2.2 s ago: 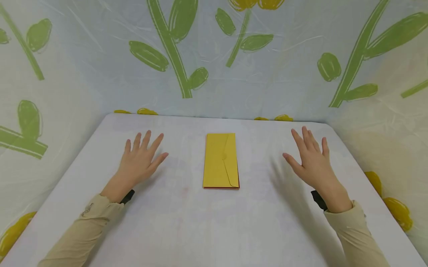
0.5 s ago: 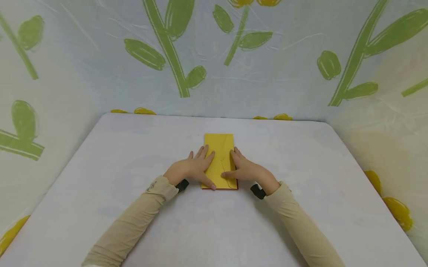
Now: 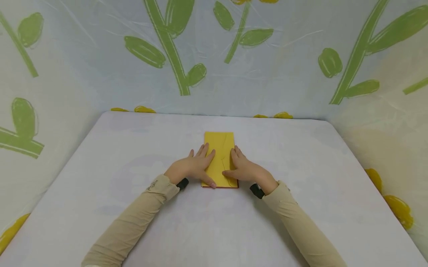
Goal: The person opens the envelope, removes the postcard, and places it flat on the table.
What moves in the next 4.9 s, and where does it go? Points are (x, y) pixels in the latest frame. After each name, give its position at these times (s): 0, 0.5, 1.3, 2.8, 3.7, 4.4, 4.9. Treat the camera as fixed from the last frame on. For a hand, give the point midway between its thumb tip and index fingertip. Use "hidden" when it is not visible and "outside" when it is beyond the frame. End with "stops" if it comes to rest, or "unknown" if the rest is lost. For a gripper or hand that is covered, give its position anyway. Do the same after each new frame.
right hand: (229, 160) (229, 160) (228, 160) (227, 159) (242, 150) (241, 154) (239, 155)

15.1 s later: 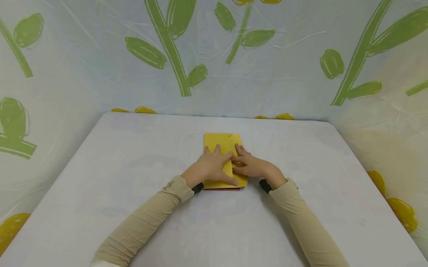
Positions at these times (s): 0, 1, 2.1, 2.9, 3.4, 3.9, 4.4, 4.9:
blue postcard with white text: hidden (234, 162) (236, 161) (237, 160) (239, 159) (240, 159) (241, 159) (250, 159)

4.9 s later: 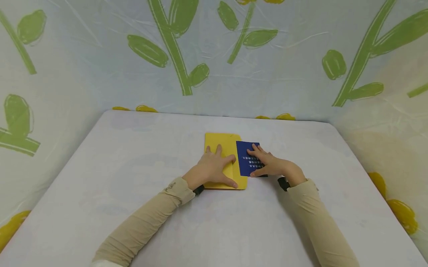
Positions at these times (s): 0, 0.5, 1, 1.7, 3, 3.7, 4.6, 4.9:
yellow envelope: (225, 160) (225, 161) (225, 161) (231, 159) (252, 161) (262, 160) (275, 153) (282, 152)
blue postcard with white text: (251, 159) (260, 159) (266, 160) (276, 162) (295, 158) (303, 155) (317, 147) (321, 144)
left hand: (237, 173) (239, 172) (239, 173) (247, 170) (259, 186) (266, 192) (281, 185) (288, 181)

